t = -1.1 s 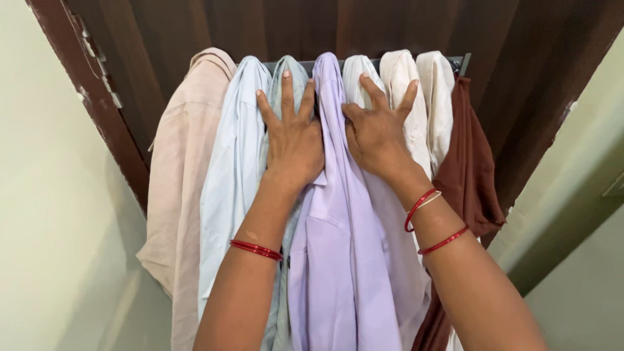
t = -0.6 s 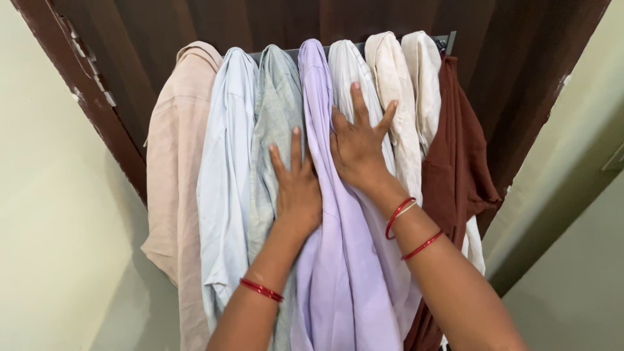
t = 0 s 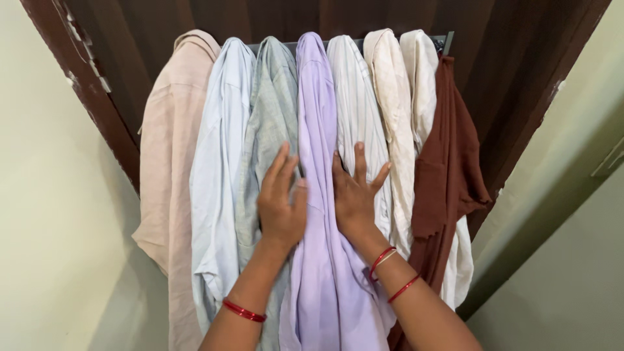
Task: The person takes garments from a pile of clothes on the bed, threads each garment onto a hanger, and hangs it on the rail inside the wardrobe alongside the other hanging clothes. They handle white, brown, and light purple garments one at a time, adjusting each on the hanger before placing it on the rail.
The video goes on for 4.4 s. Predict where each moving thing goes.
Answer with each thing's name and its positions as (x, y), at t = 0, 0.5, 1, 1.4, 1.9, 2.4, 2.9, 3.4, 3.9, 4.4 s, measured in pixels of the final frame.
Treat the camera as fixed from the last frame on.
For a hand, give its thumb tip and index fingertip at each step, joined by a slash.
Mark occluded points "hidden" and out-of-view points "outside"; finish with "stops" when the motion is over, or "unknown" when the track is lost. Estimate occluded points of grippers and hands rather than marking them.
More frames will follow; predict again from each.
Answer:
off-white collared shirt: (422, 84) (422, 84) (422, 84) (422, 84) (422, 84) (417, 68) (431, 82) (438, 147) (451, 251) outside
left hand: (301, 181)/(294, 156) (336, 207)/(341, 179) (347, 223)/(350, 195) (398, 171)/(402, 140) (405, 131)/(408, 97) (401, 113)/(398, 65) (413, 132)/(402, 65) (422, 152)/(415, 110) (455, 244)/(440, 242) (480, 320)/(468, 322)
right hand: (336, 179)/(336, 151) (343, 206)/(341, 187) (353, 224)/(351, 206) (412, 165)/(411, 157) (420, 112)/(424, 96) (411, 83)/(426, 70) (438, 61)/(437, 71) (434, 140)/(433, 142) (448, 256)/(441, 248) (473, 343)/(466, 340)

